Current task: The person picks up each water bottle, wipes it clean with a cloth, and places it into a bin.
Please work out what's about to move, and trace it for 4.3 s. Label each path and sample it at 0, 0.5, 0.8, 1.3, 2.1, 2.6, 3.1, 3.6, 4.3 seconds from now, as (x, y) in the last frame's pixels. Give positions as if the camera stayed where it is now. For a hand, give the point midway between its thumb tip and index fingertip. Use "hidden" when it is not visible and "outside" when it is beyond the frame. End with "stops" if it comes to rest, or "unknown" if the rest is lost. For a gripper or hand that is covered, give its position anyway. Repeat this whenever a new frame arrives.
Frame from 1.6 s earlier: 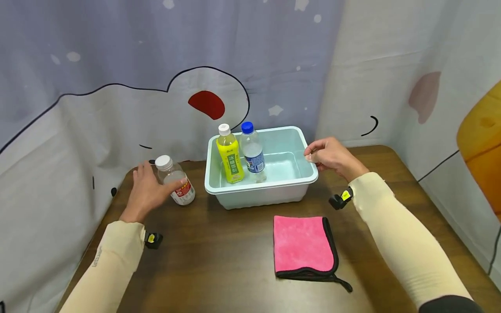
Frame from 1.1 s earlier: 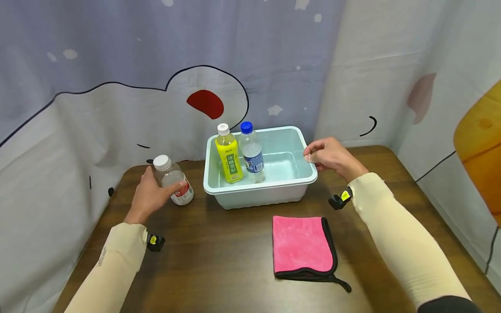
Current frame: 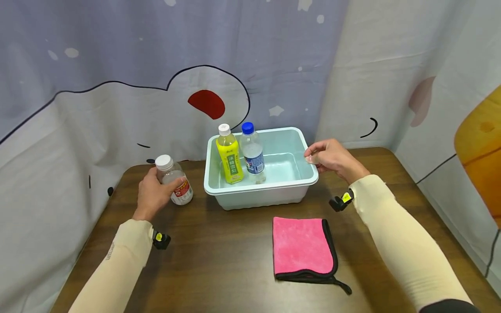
clear bottle with white cap and red label: (175, 182) (176, 185) (178, 192) (189, 209) (228, 220) (244, 217) (252, 216) (256, 216) (258, 217)
left hand: (172, 174) (173, 177) (176, 185) (189, 200) (228, 211) (244, 210) (253, 208) (255, 208) (258, 208)
right hand: (303, 159) (302, 159) (302, 160) (303, 159) (302, 160) (303, 163) (291, 210) (282, 247) (287, 241)

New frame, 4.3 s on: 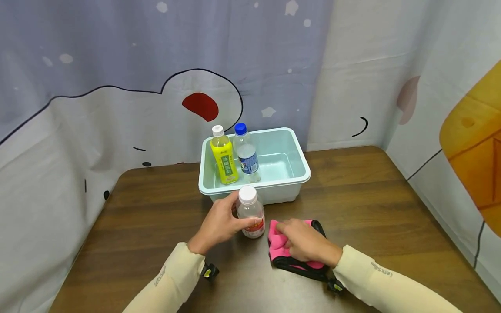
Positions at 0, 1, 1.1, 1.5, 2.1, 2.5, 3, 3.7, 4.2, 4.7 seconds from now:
clear bottle with white cap and red label: (250, 214) (250, 215) (249, 217) (248, 222) (253, 223) (254, 224) (254, 223) (253, 228) stops
pink cloth with black trim: (297, 248) (276, 235) (276, 235) (278, 219) (278, 234) (284, 228) (271, 218) (277, 221) (292, 224) (295, 227)
left hand: (252, 207) (252, 208) (249, 210) (253, 212) (255, 216) (254, 217) (256, 215) stops
right hand: (281, 239) (273, 219) (271, 218) (264, 199) (269, 216) (274, 213) (263, 206) (273, 206) (281, 232) (306, 185)

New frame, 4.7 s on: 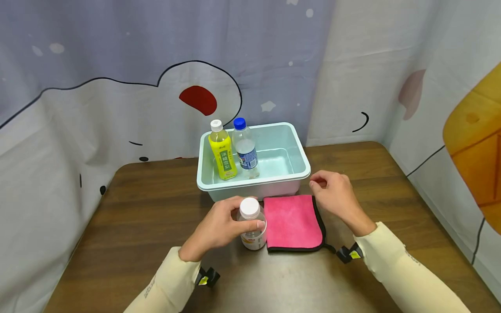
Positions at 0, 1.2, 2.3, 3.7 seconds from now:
clear bottle with white cap and red label: (252, 225) (253, 223) (259, 213) (271, 181)
left hand: (258, 215) (259, 214) (265, 202) (276, 167)
right hand: (306, 181) (301, 163) stops

